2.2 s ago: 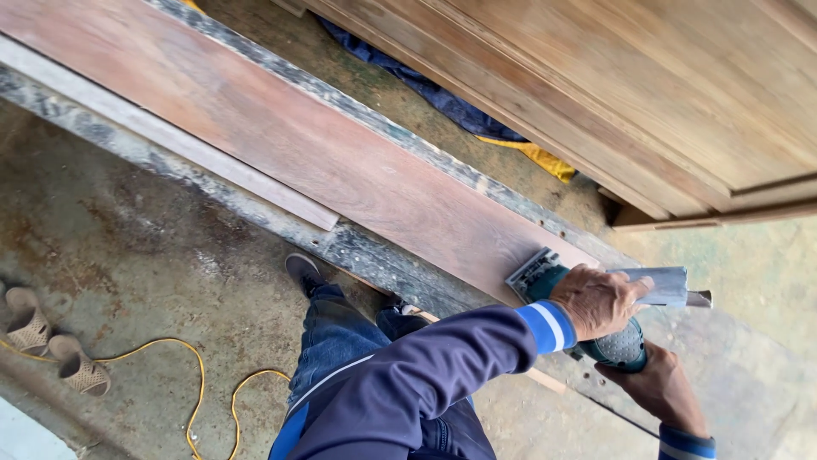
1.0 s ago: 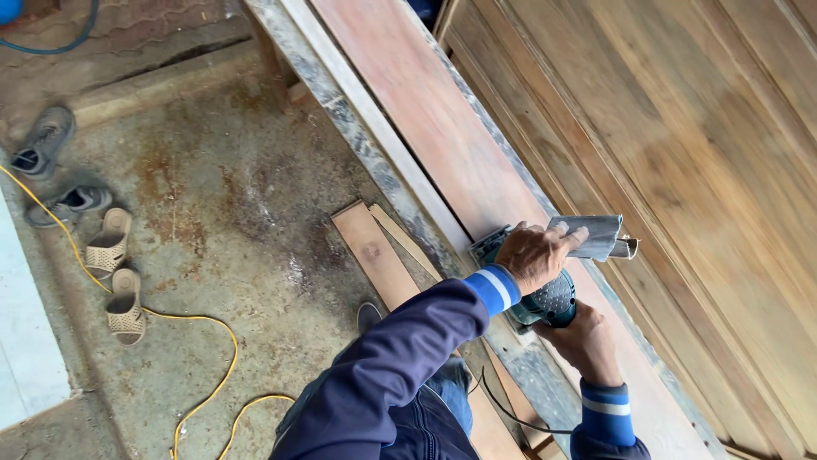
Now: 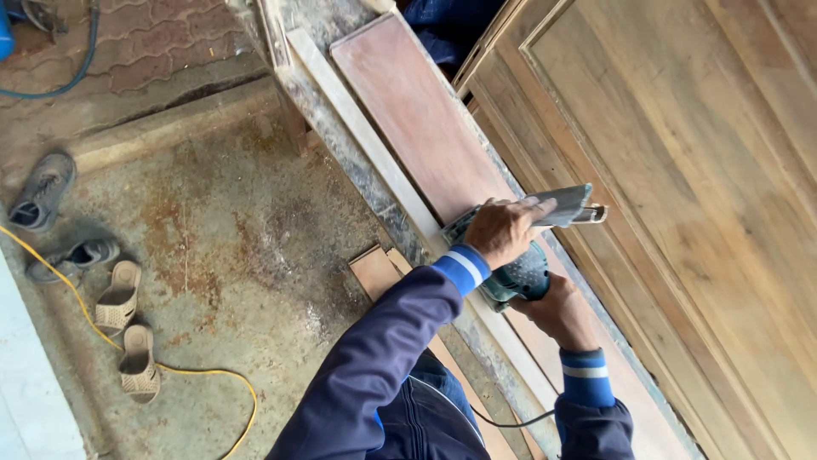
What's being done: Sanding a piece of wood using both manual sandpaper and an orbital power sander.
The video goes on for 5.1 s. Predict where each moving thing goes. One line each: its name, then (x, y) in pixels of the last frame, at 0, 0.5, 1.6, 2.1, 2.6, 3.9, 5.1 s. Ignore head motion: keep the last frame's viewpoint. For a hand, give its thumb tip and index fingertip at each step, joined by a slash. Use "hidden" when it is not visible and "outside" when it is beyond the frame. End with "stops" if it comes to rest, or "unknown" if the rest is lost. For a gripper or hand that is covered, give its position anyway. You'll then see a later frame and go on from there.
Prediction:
teal orbital power sander: (508, 266) (473, 182) (627, 368) (658, 382) (595, 272) (668, 383) (701, 446)
blue-grey folded sandpaper: (559, 204) (527, 112) (698, 345) (731, 356) (657, 226) (750, 361) (787, 423)
worn brownish folded sandpaper: (588, 215) (548, 123) (729, 364) (767, 377) (683, 235) (785, 381) outside
left hand: (540, 229)/(551, 200) (509, 132)/(516, 114) (687, 354)/(684, 347) (723, 371)/(720, 358) (648, 240)/(645, 230) (736, 372)/(730, 356) (772, 438)/(775, 420)
right hand: (512, 300)/(527, 294) (472, 218)/(488, 208) (617, 407)/(631, 405) (649, 423)/(663, 419) (595, 311)/(607, 305) (656, 420)/(664, 420) outside

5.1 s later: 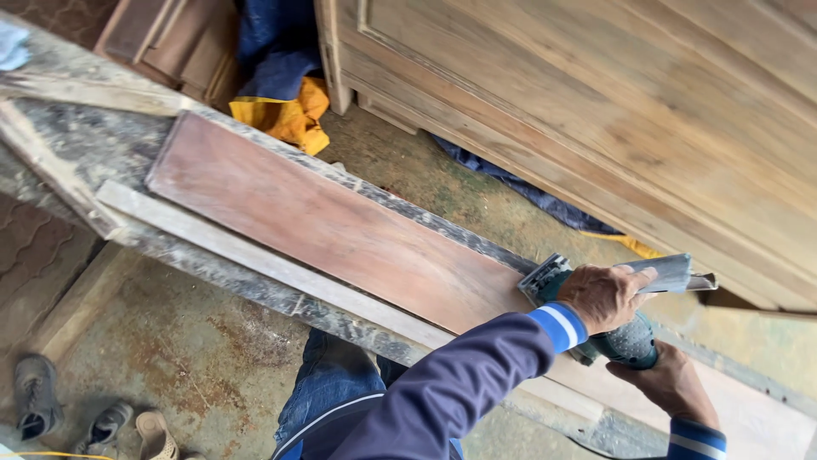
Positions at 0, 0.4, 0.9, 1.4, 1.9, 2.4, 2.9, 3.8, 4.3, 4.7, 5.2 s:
teal orbital power sander: (603, 327) (477, 278) (295, 219) (140, 168) (52, 173) (109, 202) (297, 251) (329, 258) (166, 191) (59, 143) (148, 198)
blue-grey folded sandpaper: (659, 272) (505, 210) (274, 130) (85, 52) outside (53, 87) (288, 163) (323, 178) (134, 92) (28, 43) (133, 105)
worn brownish folded sandpaper: (700, 282) (537, 210) (295, 121) (100, 46) outside (69, 80) (310, 157) (346, 177) (151, 86) (43, 42) (150, 97)
left hand: (649, 295)/(649, 273) (500, 234)/(499, 214) (276, 151)/(281, 140) (88, 76)/(109, 88) outside/(15, 101) (57, 116)/(82, 122) (287, 189)/(289, 171) (320, 206)/(324, 186) (129, 119)/(142, 112) (19, 68)/(47, 73) (114, 133)/(139, 129)
right hand: (612, 367)/(628, 356) (501, 315)/(519, 298) (325, 255)/(343, 235) (169, 199)/(188, 180) (81, 207)/(98, 191) (136, 233)/(151, 214) (323, 289)/(341, 277) (362, 293)/(381, 277) (200, 224)/(220, 203) (93, 182)/(114, 159) (181, 241)/(204, 222)

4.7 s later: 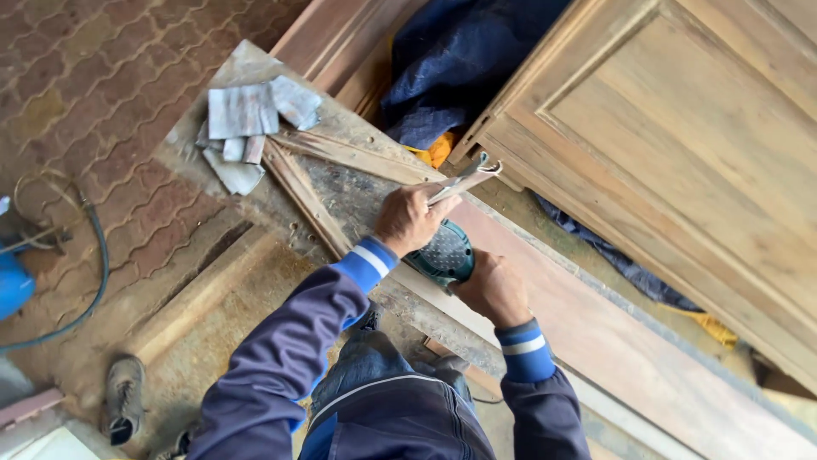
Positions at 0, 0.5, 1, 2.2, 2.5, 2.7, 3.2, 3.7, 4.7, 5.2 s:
teal orbital power sander: (438, 248) (476, 300) (506, 344) (485, 307) (537, 349) (539, 348) (474, 276) (453, 229) (595, 308) (487, 232)
blue-grey folded sandpaper: (462, 174) (514, 234) (545, 291) (520, 242) (584, 298) (589, 296) (500, 203) (476, 141) (643, 250) (513, 151)
worn brownish folded sandpaper: (477, 178) (543, 236) (579, 297) (552, 243) (621, 307) (625, 307) (527, 205) (497, 143) (680, 256) (539, 152)
left hand: (457, 195)/(452, 193) (500, 255)/(499, 247) (530, 317)/(537, 290) (509, 264)/(509, 244) (569, 322)/(576, 296) (575, 320)/(579, 298) (487, 228)/(489, 212) (472, 165)/(473, 152) (638, 270)/(635, 255) (509, 173)/(505, 171)
right hand: (449, 282)/(464, 264) (486, 339)/(499, 322) (515, 381)/(530, 366) (496, 348)/(512, 331) (544, 389)/(559, 379) (544, 386)/(558, 375) (484, 311)/(498, 296) (465, 261)/(479, 243) (603, 350)/(615, 340) (501, 268)/(513, 247)

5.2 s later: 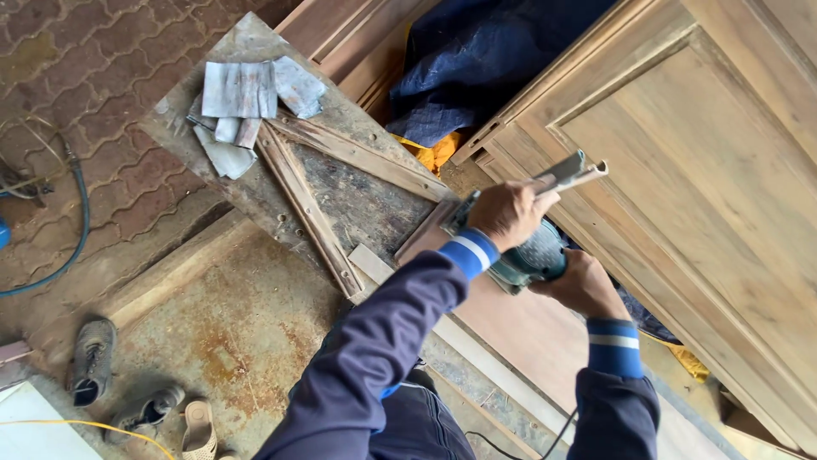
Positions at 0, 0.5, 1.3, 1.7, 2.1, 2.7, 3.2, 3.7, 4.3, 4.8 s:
teal orbital power sander: (521, 249) (455, 223) (569, 345) (536, 285) (528, 280) (526, 270) (492, 232) (528, 303) (549, 372) (459, 291)
blue-grey folded sandpaper: (559, 171) (488, 132) (623, 297) (588, 220) (584, 214) (580, 200) (536, 151) (585, 236) (603, 325) (495, 215)
worn brownish folded sandpaper: (587, 175) (508, 137) (662, 308) (618, 225) (614, 221) (609, 206) (554, 156) (612, 244) (639, 337) (517, 220)
left hand: (554, 194)/(547, 189) (484, 155)/(477, 157) (612, 319)/(613, 293) (577, 240)/(575, 223) (578, 233)/(575, 218) (571, 222)/(569, 208) (528, 172)/(523, 165) (573, 258)/(569, 244) (587, 347)/(595, 322) (484, 239)/(481, 234)
right hand: (531, 287)/(543, 266) (466, 260)/(483, 242) (570, 391)/(583, 377) (539, 323)/(554, 310) (531, 319)/(548, 308) (531, 309)/(547, 297) (498, 265)/(513, 252) (531, 342)/(546, 330) (552, 414)/(566, 399) (466, 325)/(483, 305)

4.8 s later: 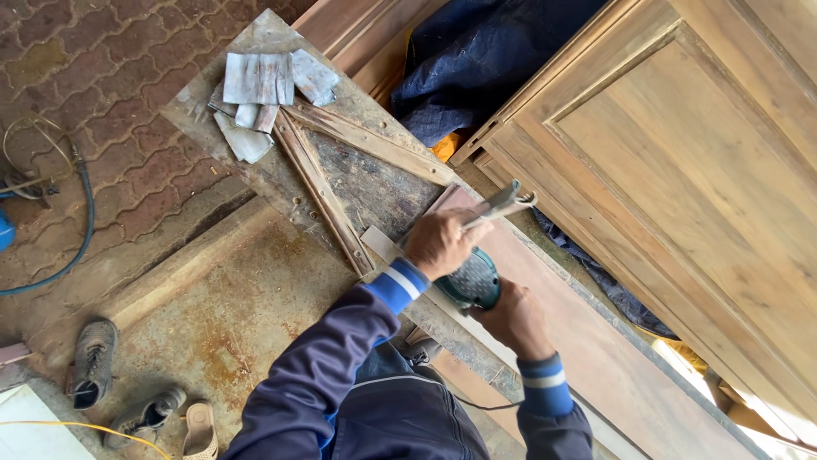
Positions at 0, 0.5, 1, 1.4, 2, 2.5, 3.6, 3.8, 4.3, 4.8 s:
teal orbital power sander: (462, 275) (473, 248) (556, 271) (622, 359) (636, 403) (578, 377) outside outside outside outside
blue-grey folded sandpaper: (495, 202) (508, 171) (623, 202) (703, 317) (713, 365) (628, 326) (610, 388) (623, 407) (635, 431) (635, 446)
worn brownish folded sandpaper: (516, 206) (526, 177) (647, 212) (733, 333) (748, 381) (642, 328) (620, 383) (634, 402) (646, 427) (657, 445)
left hand: (486, 223)/(482, 221) (500, 192)/(501, 179) (614, 223)/(610, 209) (696, 335)/(691, 316) (708, 386)/(699, 364) (628, 347)/(615, 337) (625, 402)/(605, 395) (634, 423)/(616, 414) (644, 448)/(630, 435) outside/(642, 456)
right hand: (469, 308)/(484, 289) (480, 282)/(494, 263) (556, 302)/(569, 300) (622, 394)/(630, 395) (639, 445)/(647, 436) (594, 411)/(597, 402) outside outside outside outside

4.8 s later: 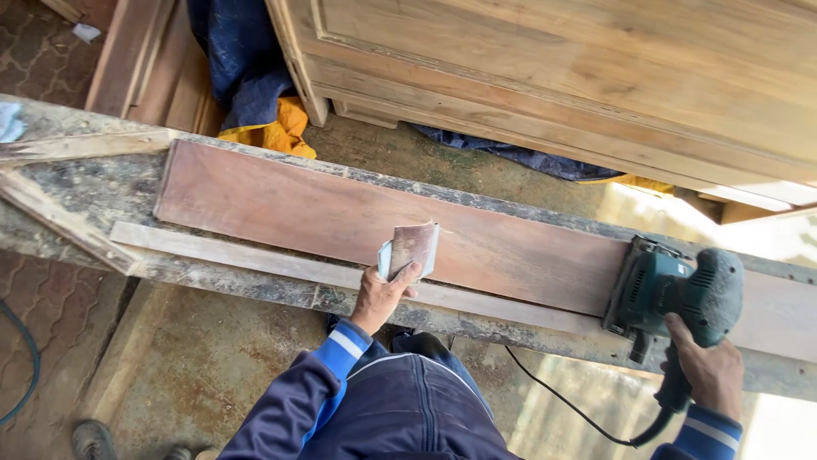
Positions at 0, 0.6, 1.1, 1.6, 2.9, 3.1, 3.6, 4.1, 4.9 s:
teal orbital power sander: (682, 304) (650, 287) stops
blue-grey folded sandpaper: (388, 258) (411, 280) (367, 265) (252, 204) (244, 189) (251, 191) (371, 218) (342, 215) (348, 218)
worn brownish folded sandpaper: (414, 247) (434, 277) (409, 284) (426, 246) (331, 182) (467, 197) (542, 250) (540, 267) (439, 207)
left hand: (415, 269)/(415, 265) (432, 299)/(424, 303) (363, 275)/(373, 284) (233, 219)/(250, 196) (233, 210)/(257, 178) (238, 210)/(263, 181) (350, 229)/(389, 211) (325, 230)/(355, 214) (329, 231)/(363, 217)
right hand: (669, 320)/(677, 342) (525, 308)/(559, 263) (420, 303)/(430, 293) (417, 258)/(431, 245) (344, 208)/(345, 177) (454, 208)/(472, 194) (521, 253)/(527, 241) (516, 276)/(534, 268) (448, 234)/(453, 206)

